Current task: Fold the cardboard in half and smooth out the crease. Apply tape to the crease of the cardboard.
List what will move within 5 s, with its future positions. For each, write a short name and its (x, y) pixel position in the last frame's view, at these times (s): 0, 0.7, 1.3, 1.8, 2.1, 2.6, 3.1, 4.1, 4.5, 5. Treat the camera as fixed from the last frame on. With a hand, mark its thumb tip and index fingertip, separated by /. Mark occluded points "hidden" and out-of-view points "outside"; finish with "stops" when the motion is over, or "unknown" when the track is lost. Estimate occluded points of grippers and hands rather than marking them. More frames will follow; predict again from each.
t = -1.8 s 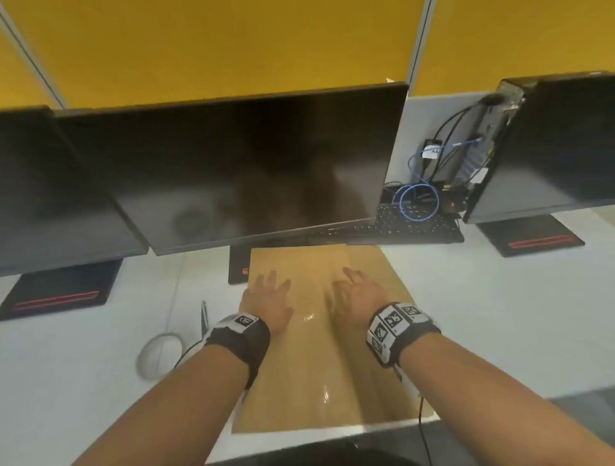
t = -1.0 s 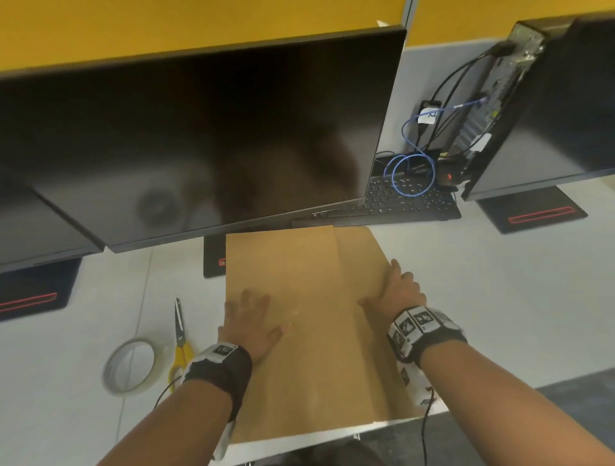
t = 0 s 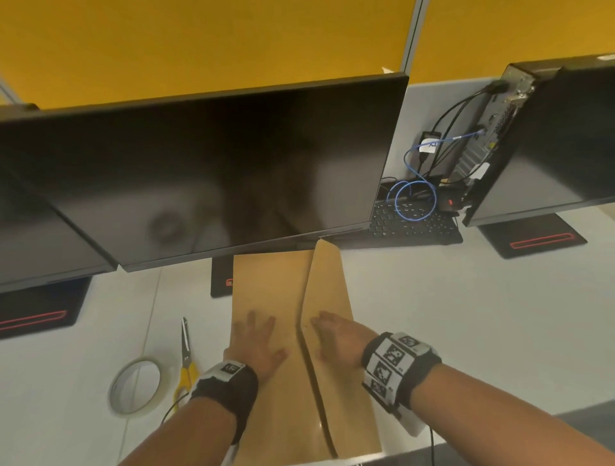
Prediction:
brown cardboard sheet: (300, 354) (305, 360) (308, 356) (313, 343) (313, 347) (316, 350) (315, 355) stops
roll of clear tape: (135, 386) (135, 386) (135, 386) (135, 386) (135, 386) (135, 386) (135, 386) (135, 386) (198, 316) (284, 307)
left hand: (288, 347)/(272, 313) (288, 281)/(270, 256) (266, 276)/(251, 281) (229, 307)/(216, 317) (229, 329)/(216, 337) (231, 337)/(216, 304) (290, 357)/(280, 323) (168, 391)/(150, 343) (217, 327)/(201, 285) (290, 316)/(278, 288)
right hand: (317, 352)/(312, 317) (340, 371)/(318, 339) (353, 351)/(330, 316) (360, 310)/(378, 288) (366, 310)/(387, 286) (367, 311)/(375, 291) (326, 352)/(315, 319) (277, 343)/(270, 336) (268, 334)/(267, 322) (299, 327)/(296, 318)

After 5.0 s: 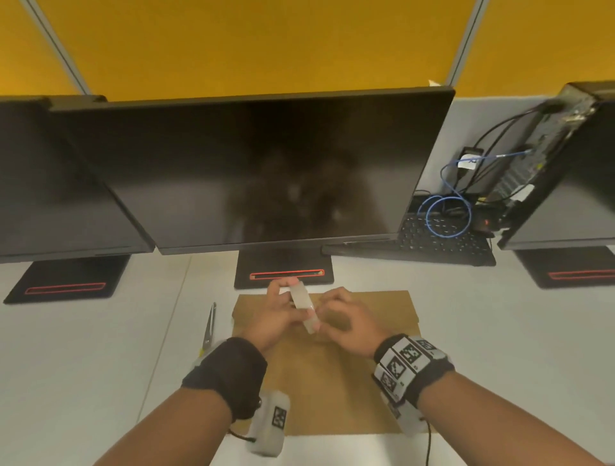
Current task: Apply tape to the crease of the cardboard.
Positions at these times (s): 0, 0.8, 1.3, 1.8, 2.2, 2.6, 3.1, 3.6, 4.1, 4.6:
roll of clear tape: (304, 306) (306, 317) (292, 321) (307, 328) (313, 321) (331, 324) (332, 323) (349, 327) (353, 339) (346, 344)
left hand: (309, 316)/(300, 287) (271, 303)/(276, 309) (233, 313)/(240, 316) (230, 307)/(236, 311) (231, 311)/(235, 317) (231, 310)/(235, 317) (224, 311)/(232, 317) (226, 310)/(233, 318) (226, 318)/(232, 325) (226, 322)/(232, 327)
right hand: (316, 328)/(314, 320) (301, 313)/(310, 321) (289, 313)/(303, 327) (291, 314)/(307, 326) (305, 312)/(322, 327) (308, 313)/(341, 317) (322, 312)/(341, 321) (334, 313)/(347, 332) (335, 329)/(349, 343) (332, 335)/(346, 340)

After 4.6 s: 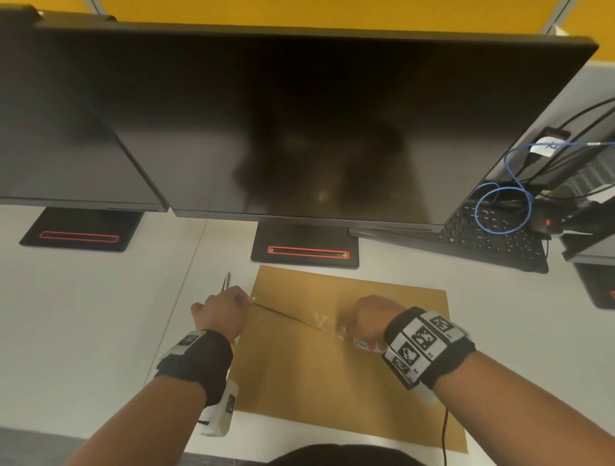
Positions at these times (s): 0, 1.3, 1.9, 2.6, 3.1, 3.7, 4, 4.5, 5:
roll of clear tape: (365, 341) (363, 339) (367, 338) (375, 336) (380, 334) (378, 334) stops
left hand: (239, 296)/(245, 301) (258, 299)/(265, 298) (288, 306)/(269, 292) (302, 310)/(269, 291) (302, 310)/(277, 296) (327, 315)/(304, 298) (337, 320)/(305, 296) (339, 321)/(330, 319) (350, 322)/(331, 321)
right hand: (352, 328)/(365, 334) (363, 337)/(364, 340) (356, 329)/(365, 342) (350, 320)/(370, 333) (368, 321)/(386, 329) (368, 322)/(381, 329) (367, 324)/(380, 328) (367, 322)/(380, 328) (362, 325)/(379, 327)

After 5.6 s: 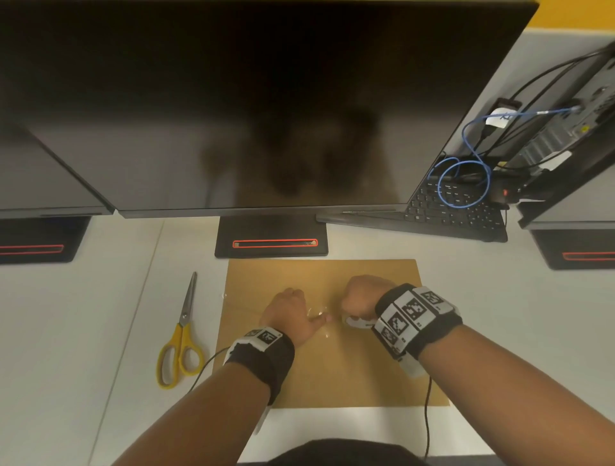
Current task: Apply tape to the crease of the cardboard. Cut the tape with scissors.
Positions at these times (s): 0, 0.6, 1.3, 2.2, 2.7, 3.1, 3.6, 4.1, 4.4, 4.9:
roll of clear tape: (360, 319) (363, 319) (344, 322) (358, 321) (349, 315) (350, 319) (363, 319) (363, 319) (363, 319) (372, 312)
yellow-handled scissors: (183, 327) (183, 327) (183, 327) (183, 327) (183, 327) (191, 323) (315, 299) (368, 298) (391, 291) (399, 292)
left hand: (329, 311)/(300, 304) (323, 308)/(300, 306) (323, 309)/(300, 305) (287, 285)/(281, 298) (195, 294)/(170, 295) (197, 285)/(191, 284) (315, 265)/(321, 267) (359, 260)/(371, 264) (359, 280)/(365, 275) (390, 340)/(380, 287)
right hand: (350, 309)/(358, 317) (340, 306)/(355, 317) (344, 319)/(344, 318) (345, 327)/(356, 323) (337, 310)/(342, 297) (337, 308)/(341, 298) (332, 308)/(328, 300) (351, 324)/(356, 318) (385, 313)/(377, 301) (395, 303)/(392, 285)

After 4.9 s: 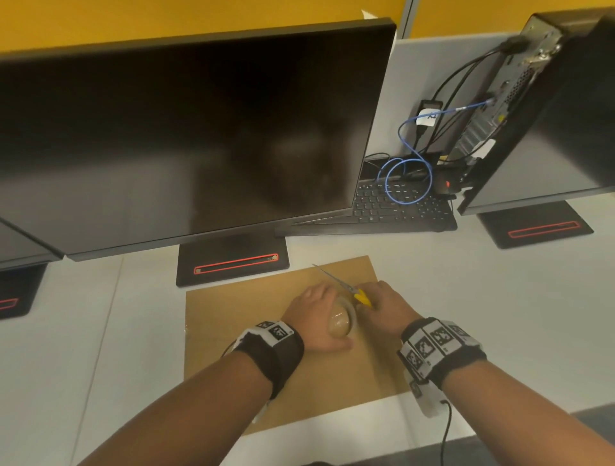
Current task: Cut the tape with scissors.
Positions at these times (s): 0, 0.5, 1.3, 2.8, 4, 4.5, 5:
roll of clear tape: (336, 317) (335, 312) (288, 313) (268, 312) (281, 302) (272, 297) (272, 299)
yellow-handled scissors: (357, 293) (357, 295) (361, 320) (332, 338) (325, 333) (329, 331) (364, 287)
left hand: (354, 342)/(341, 291) (338, 333)/(336, 283) (284, 324)/(295, 283) (271, 283)/(273, 298) (280, 274)/(284, 292) (262, 272)/(276, 298) (261, 273)/(272, 295)
right hand: (357, 304)/(354, 287) (366, 307)/(353, 294) (384, 337)/(359, 311) (353, 352)/(326, 330) (343, 337)/(317, 320) (351, 343)/(326, 320) (378, 303)/(371, 290)

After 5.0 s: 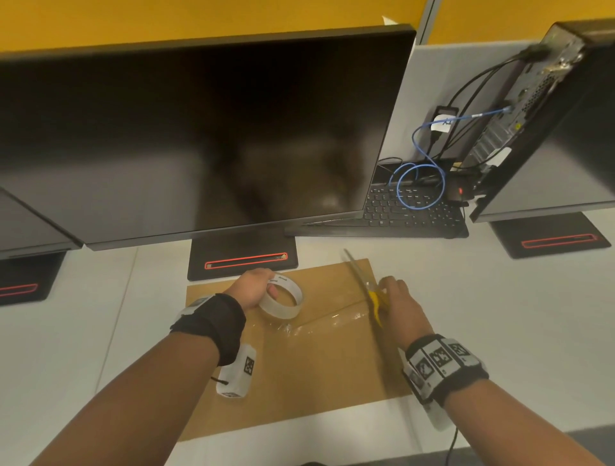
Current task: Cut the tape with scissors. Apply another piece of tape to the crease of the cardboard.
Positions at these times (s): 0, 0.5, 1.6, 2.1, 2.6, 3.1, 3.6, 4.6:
roll of clear tape: (280, 297) (268, 300) (286, 293) (285, 301) (291, 287) (295, 289) (301, 291) (298, 287)
yellow-handled scissors: (372, 290) (386, 291) (381, 290) stops
left hand: (270, 271)/(280, 293) (259, 273)/(270, 292) (268, 268)/(284, 278) (268, 276)/(280, 273) (290, 312)/(296, 298) (293, 315)/(299, 303) (296, 317)/(303, 304) (300, 295)/(294, 301)
right hand: (385, 307)/(378, 293) (396, 303)/(393, 299) (315, 291)/(306, 282) (310, 278)/(307, 284) (316, 267)/(312, 270) (319, 269)/(316, 270) (323, 265)/(320, 271) (320, 271)/(320, 280)

